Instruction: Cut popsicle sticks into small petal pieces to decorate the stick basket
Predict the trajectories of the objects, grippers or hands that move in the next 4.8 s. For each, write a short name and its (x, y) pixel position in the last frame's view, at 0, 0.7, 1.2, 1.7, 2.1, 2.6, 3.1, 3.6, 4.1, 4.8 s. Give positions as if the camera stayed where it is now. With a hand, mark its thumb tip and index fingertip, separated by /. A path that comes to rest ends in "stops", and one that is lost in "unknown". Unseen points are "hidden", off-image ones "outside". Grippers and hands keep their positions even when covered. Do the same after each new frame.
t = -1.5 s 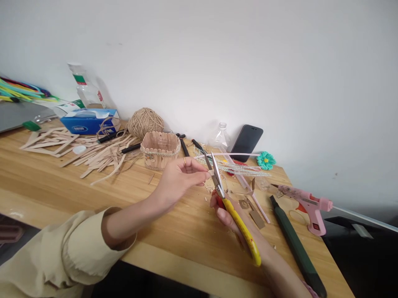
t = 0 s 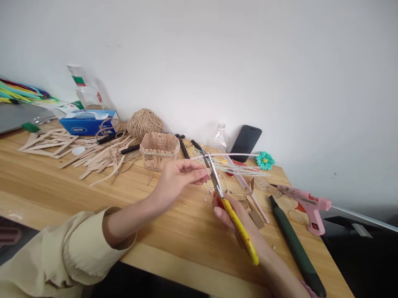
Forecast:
scissors with yellow and red handles: (223, 199) (224, 201) (223, 199) (234, 191) (275, 182) (272, 183) (262, 184) (255, 190) (257, 191) (252, 190)
small popsicle stick piece: hidden hidden hidden hidden hidden (211, 191) (213, 175) (224, 188) (228, 198) (225, 198)
left hand: (211, 171)/(209, 173) (211, 169)/(208, 173) (209, 168)/(206, 170) (209, 170)/(208, 166) (199, 179)/(204, 178) (208, 191)/(210, 191) (215, 176)/(211, 173) (226, 186)/(221, 187) (230, 203)/(224, 201) (225, 202)/(225, 198)
right hand: (209, 206)/(218, 213) (213, 208)/(221, 217) (209, 205)/(223, 216) (231, 192)/(227, 212) (279, 182)/(255, 196) (271, 182)/(250, 196) (259, 183)/(245, 199) (226, 195)/(236, 192) (229, 193)/(240, 192) (224, 198)/(236, 194)

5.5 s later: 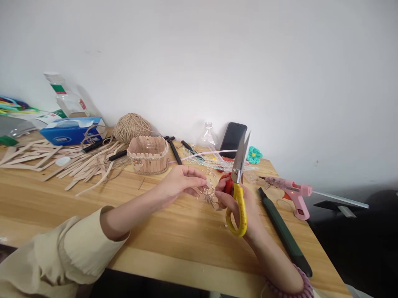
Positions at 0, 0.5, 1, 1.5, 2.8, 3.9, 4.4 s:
scissors with yellow and red handles: (236, 183) (218, 190) (215, 191) stops
small popsicle stick piece: (208, 183) (199, 163) (199, 164) (200, 165) (199, 167) (199, 165) (201, 168)
left hand: (209, 183)/(206, 182) (200, 164)/(197, 161) (202, 165)/(198, 166) (201, 166)/(200, 168) (202, 168)/(198, 169) (202, 167)/(200, 169) (203, 169)/(203, 171)
right hand: (213, 192)/(220, 191) (202, 199)/(211, 204) (199, 199)/(209, 205) (199, 198)/(210, 206) (200, 198)/(217, 212) (197, 201)/(213, 208) (200, 197)/(215, 209)

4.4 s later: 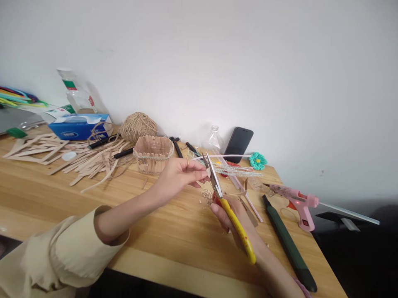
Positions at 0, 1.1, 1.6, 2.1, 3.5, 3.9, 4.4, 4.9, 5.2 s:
scissors with yellow and red handles: (221, 198) (220, 198) (219, 198) (221, 199) (243, 186) (243, 185) (235, 184) (226, 187) (223, 193)
small popsicle stick piece: hidden hidden hidden hidden hidden hidden (209, 169) (207, 158) (207, 158)
right hand: (206, 202)/(220, 215) (211, 206)/(210, 213) (207, 206)/(212, 215) (209, 206)/(219, 219) (234, 186)/(226, 194) (234, 184)/(225, 195) (221, 185)/(224, 199) (215, 190)/(214, 199) (211, 197)/(215, 206)

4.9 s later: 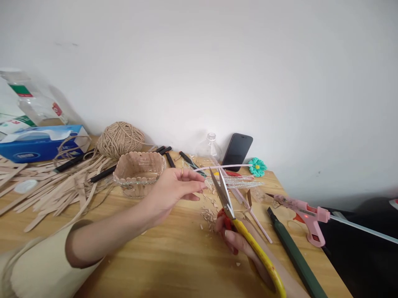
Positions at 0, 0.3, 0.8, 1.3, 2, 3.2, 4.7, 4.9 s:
scissors with yellow and red handles: (233, 219) (229, 225) (230, 225) (229, 225) (227, 224) (229, 223) (228, 227) (228, 227)
small popsicle stick piece: (207, 183) (207, 183) (206, 181) (207, 189) (207, 187) (210, 191) (213, 197) (212, 197)
left hand: (208, 184)/(205, 183) (208, 184)/(205, 184) (205, 179)/(206, 184) (210, 190)/(207, 188) (209, 189)/(205, 187) (213, 194)/(208, 190) (218, 200)/(211, 200) (218, 200)/(212, 202)
right hand: (222, 229)/(219, 234) (216, 234)/(221, 242) (213, 230)/(230, 245) (209, 232)/(229, 246) (213, 230)/(228, 244) (221, 233)/(217, 240) (214, 237)/(216, 241) (215, 237)/(215, 237)

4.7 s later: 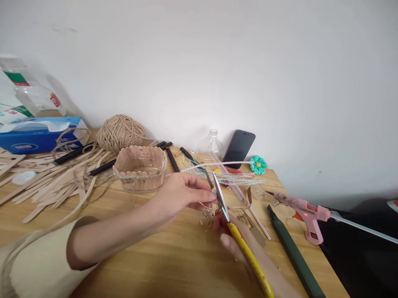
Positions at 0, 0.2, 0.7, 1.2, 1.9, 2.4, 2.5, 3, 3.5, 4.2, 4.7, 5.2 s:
scissors with yellow and red handles: (229, 223) (229, 223) (229, 224) (231, 227) (231, 224) (229, 226) (229, 227) (231, 231) (232, 229) (229, 227) (232, 231) (232, 230)
small popsicle stick piece: (215, 193) (214, 193) (215, 194) (214, 197) (216, 192) (214, 197) (214, 197) (214, 200) (213, 199) (215, 198) (214, 201) (211, 201)
left hand: (220, 196)/(213, 195) (221, 196)/(214, 198) (221, 198)/(213, 197) (218, 201)/(212, 199) (218, 196)/(218, 209) (216, 199)/(211, 223) (216, 199)/(212, 223) (215, 204)/(204, 223) (217, 206)/(210, 215) (215, 201)/(211, 224) (214, 204)/(208, 221) (213, 202)/(205, 217)
right hand: (215, 232)/(217, 236) (216, 232)/(215, 232) (219, 233)/(222, 240) (223, 234)/(226, 243) (222, 234)/(223, 240) (217, 237)/(212, 232) (220, 238)/(210, 234) (221, 243)/(223, 245) (218, 239)/(227, 242) (217, 237)/(216, 234) (219, 241)/(221, 239) (219, 243)/(223, 243)

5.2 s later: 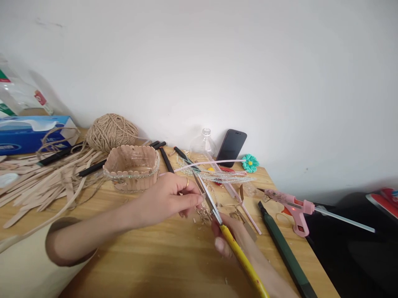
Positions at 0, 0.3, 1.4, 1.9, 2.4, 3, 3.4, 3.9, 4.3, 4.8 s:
scissors with yellow and red handles: (221, 224) (224, 221) (226, 216) (222, 216) (222, 217) (219, 220) stops
small popsicle stick piece: (202, 197) (206, 193) (204, 185) (200, 186) (200, 183) (202, 187) stops
left hand: (204, 199)/(196, 213) (210, 209)/(206, 200) (204, 185)/(204, 187) (200, 184)/(197, 186) (202, 186)/(199, 182) (203, 189)/(201, 189) stops
right hand: (208, 237)/(214, 238) (209, 229)/(215, 231) (218, 222)/(220, 239) (216, 224)/(216, 240) (213, 223)/(216, 236) (207, 227)/(214, 237) (205, 229)/(212, 236) (209, 230)/(209, 234) (208, 230)/(213, 237) (206, 232)/(219, 239)

